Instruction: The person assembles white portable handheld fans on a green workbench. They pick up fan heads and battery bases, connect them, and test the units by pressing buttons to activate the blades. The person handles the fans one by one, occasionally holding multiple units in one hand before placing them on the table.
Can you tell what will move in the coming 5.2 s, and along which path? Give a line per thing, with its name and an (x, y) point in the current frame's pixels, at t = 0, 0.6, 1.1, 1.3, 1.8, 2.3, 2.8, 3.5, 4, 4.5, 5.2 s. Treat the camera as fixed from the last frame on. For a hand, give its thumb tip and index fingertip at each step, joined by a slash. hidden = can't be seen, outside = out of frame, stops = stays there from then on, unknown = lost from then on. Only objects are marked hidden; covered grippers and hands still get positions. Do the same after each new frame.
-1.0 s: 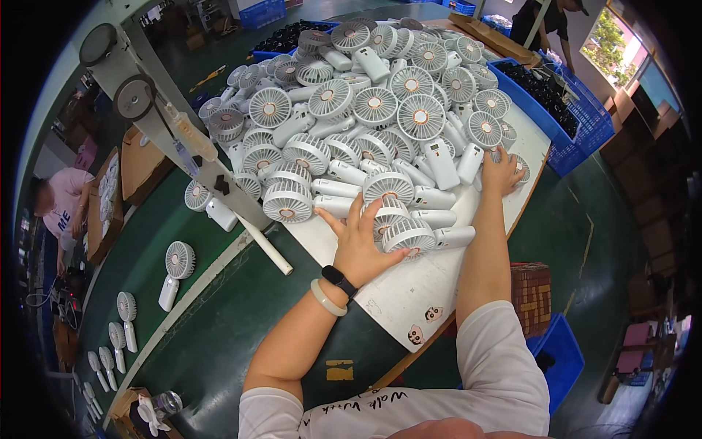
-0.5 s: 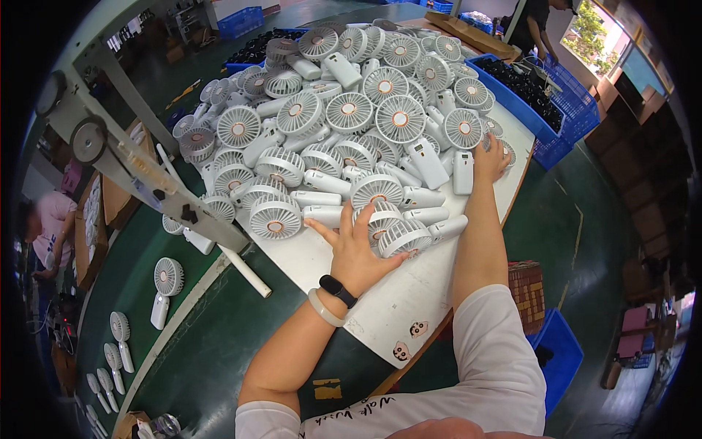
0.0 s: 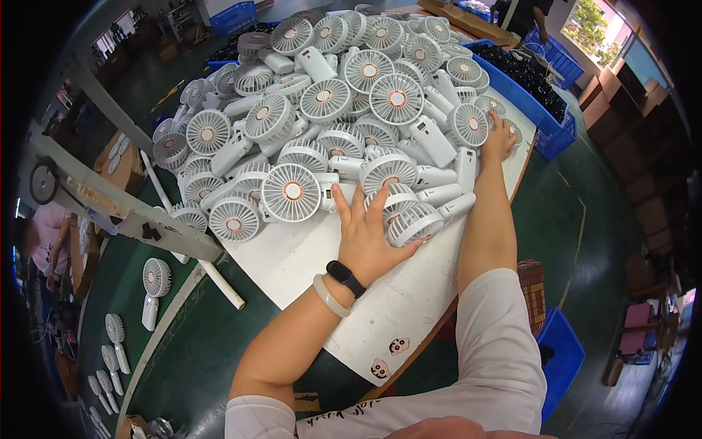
white handheld fan: (112, 369) (112, 369) (112, 369) (112, 369) (112, 369) (112, 369) (112, 369) (112, 369) (112, 369) (123, 326) (106, 383)
bunch of white handheld fans: (415, 206) (431, 186) stops
left hand: (413, 243)/(386, 186) (429, 216)/(404, 164) (390, 314)/(388, 267) (387, 310)/(384, 270) (398, 297)/(393, 260) (332, 368)/(322, 361) (243, 394)/(237, 403) (239, 398)/(235, 406) (231, 402)/(236, 398) (147, 334)/(129, 327) (153, 396)/(142, 359)
right hand: (478, 118)/(489, 114) (486, 113)/(493, 105) (523, 123)/(527, 121) (521, 127)/(523, 125) (516, 162)/(515, 157) (503, 190)/(508, 185) unknown

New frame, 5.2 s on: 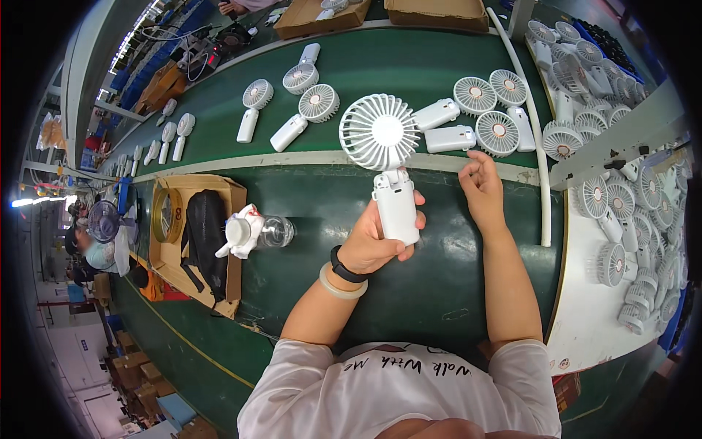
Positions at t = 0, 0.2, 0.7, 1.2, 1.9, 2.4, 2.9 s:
white handheld fan: (388, 168) (380, 173) (374, 179) (354, 172) (352, 175) (358, 176) (351, 174)
white handheld fan: (456, 104) (456, 104) (456, 104) (417, 85) (436, 157) (444, 155) (429, 173)
left hand: (403, 233)/(407, 175) (370, 206)/(405, 179) (399, 202)/(400, 186) (390, 199)/(394, 184) (389, 198)/(395, 183) (384, 199)/(390, 182) (398, 218)/(399, 204)
right hand: (460, 176)/(467, 155) (460, 175)/(465, 155) (460, 167)/(463, 149) (402, 113)/(411, 97) (463, 201)/(439, 178) (475, 175)/(436, 173) (434, 193)/(430, 178)

